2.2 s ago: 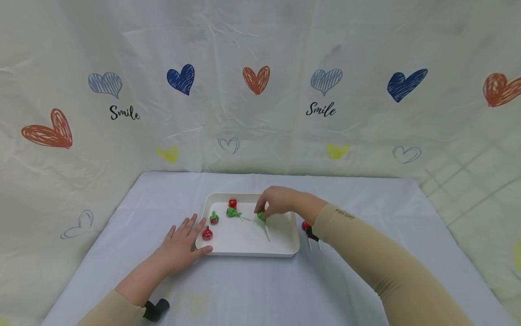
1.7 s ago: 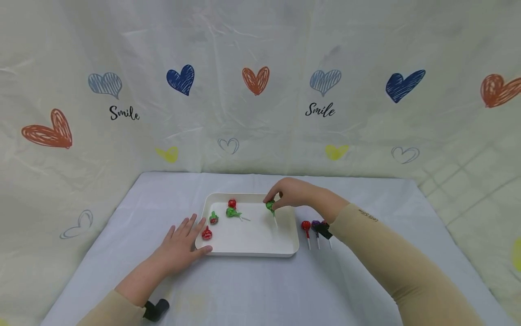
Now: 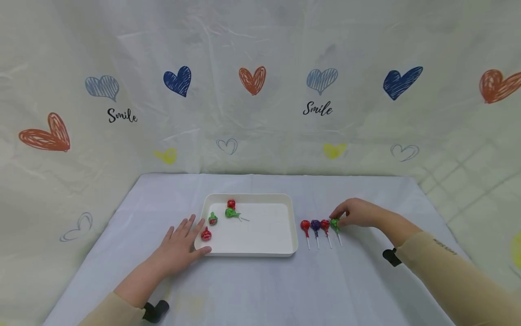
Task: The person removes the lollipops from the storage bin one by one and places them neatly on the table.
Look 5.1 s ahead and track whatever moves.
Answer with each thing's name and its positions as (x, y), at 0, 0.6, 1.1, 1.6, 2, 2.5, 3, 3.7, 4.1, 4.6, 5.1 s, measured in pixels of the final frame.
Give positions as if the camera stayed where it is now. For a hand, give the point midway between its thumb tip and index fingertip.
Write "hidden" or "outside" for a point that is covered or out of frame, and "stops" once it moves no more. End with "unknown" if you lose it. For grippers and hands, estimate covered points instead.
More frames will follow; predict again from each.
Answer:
green lollipop: (231, 214) (231, 214) (231, 214) (231, 214) (231, 214) (231, 214) (231, 214) (229, 213) (233, 214) (242, 222) (245, 224)
right hand: (341, 224) (339, 220) (333, 213) (314, 209) (291, 205) (262, 205) (244, 211) (235, 214) (238, 216) (248, 224) (250, 221)

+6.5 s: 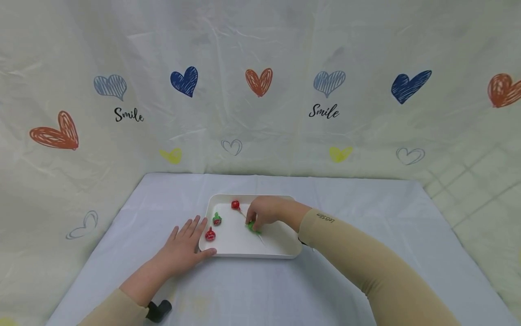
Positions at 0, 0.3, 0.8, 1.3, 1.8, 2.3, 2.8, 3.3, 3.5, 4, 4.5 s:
green lollipop: (252, 226) (253, 220) (261, 212) (286, 208) (329, 218) (352, 223) (350, 226) stops
right hand: (257, 229) (257, 222) (265, 214) (291, 210) (334, 218) (357, 224) (355, 228) (354, 228) (354, 228) (353, 225) (350, 217)

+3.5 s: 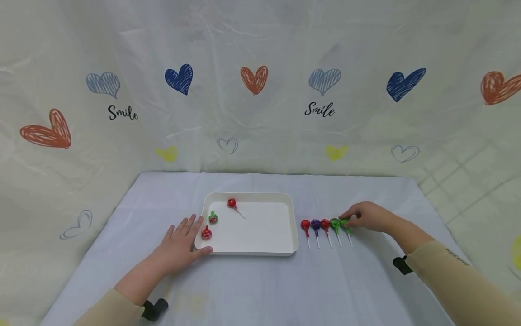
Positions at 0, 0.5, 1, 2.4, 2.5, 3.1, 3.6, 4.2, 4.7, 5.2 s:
red lollipop: (232, 204) (232, 204) (232, 204) (232, 204) (232, 204) (232, 204) (231, 203) (234, 203) (244, 211) (247, 213)
right hand: (349, 225) (349, 222) (346, 214) (265, 200) (260, 199) (244, 203) (237, 204) (240, 206) (250, 211) (255, 213)

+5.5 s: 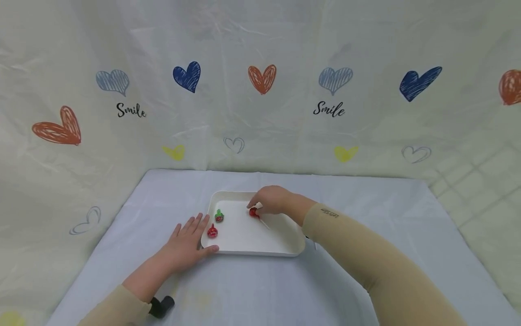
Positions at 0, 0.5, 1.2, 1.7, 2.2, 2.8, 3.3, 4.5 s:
red lollipop: (253, 213) (256, 213) (258, 212) (267, 207) (294, 201) (336, 210) (364, 219) (362, 226)
right hand: (259, 212) (260, 216) (264, 215) (272, 209) (300, 203) (342, 213) (368, 221) (366, 222)

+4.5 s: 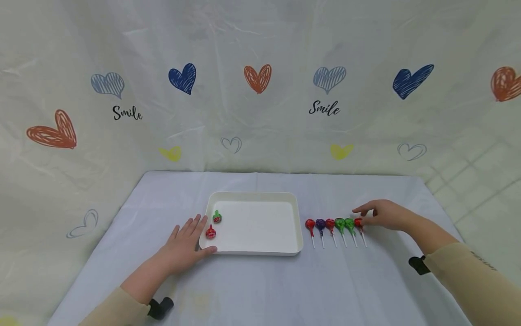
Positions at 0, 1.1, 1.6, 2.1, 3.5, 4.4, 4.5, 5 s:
green and red lollipop: (217, 217) (217, 217) (217, 217) (217, 217) (217, 218) (225, 220) (228, 221) (241, 226)
right hand: (363, 220) (333, 207) (300, 205) (269, 206) (224, 222) (231, 225) (234, 225) (247, 230)

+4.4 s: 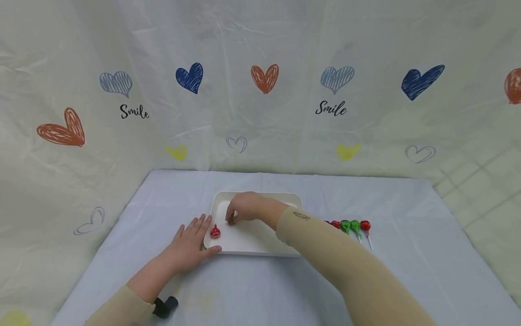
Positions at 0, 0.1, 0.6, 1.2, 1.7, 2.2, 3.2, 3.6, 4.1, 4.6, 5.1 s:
green and red lollipop: (230, 220) (233, 221) (246, 226) (253, 227) (254, 229) (259, 228) (263, 228) (265, 228) (267, 230) (270, 228) (276, 214)
right hand: (237, 225) (239, 226) (253, 231) (259, 228) (260, 230) (265, 231) (268, 229) (270, 230) (272, 232) (275, 228) (282, 215)

